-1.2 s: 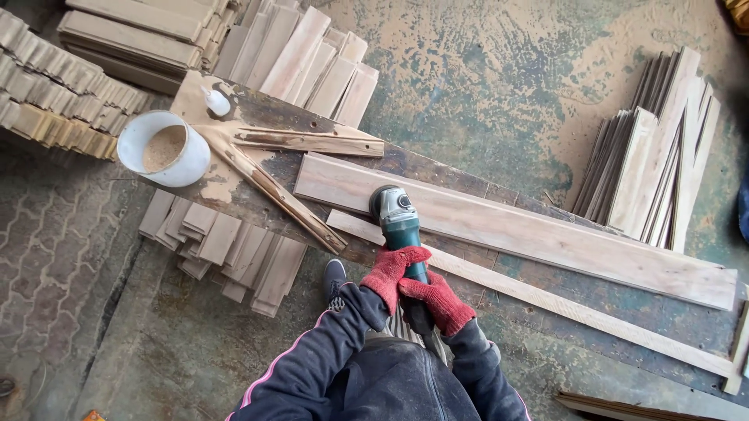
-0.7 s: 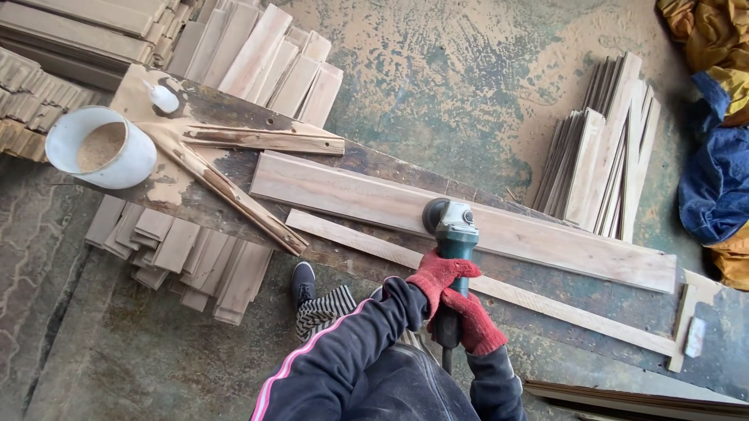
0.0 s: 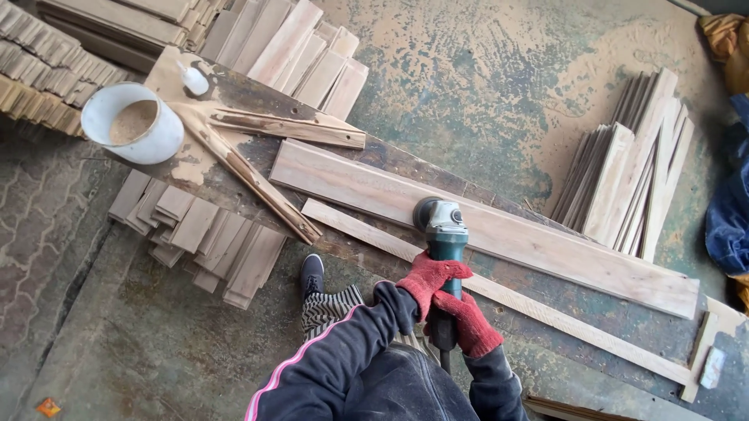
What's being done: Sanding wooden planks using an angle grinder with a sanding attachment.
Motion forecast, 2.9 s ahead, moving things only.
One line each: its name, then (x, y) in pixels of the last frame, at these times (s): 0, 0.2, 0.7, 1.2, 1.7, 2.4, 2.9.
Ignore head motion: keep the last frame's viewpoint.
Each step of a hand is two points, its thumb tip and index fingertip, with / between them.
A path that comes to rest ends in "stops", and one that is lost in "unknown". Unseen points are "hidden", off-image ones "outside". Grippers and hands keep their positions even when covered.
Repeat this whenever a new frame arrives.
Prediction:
teal angle grinder: (445, 249) (409, 245) (330, 212) (406, 222) (368, 217) (364, 214) (389, 227)
left hand: (463, 274)/(453, 262) (428, 269)/(419, 258) (355, 230)/(348, 224) (424, 245)/(415, 233) (394, 235)/(383, 229) (386, 234)/(378, 227) (398, 249)/(395, 240)
right hand: (440, 298)/(432, 299) (408, 295)/(405, 298) (317, 260)/(327, 262) (373, 257)/(378, 263) (360, 263)/(367, 263) (349, 262)/(356, 262) (376, 275)/(371, 275)

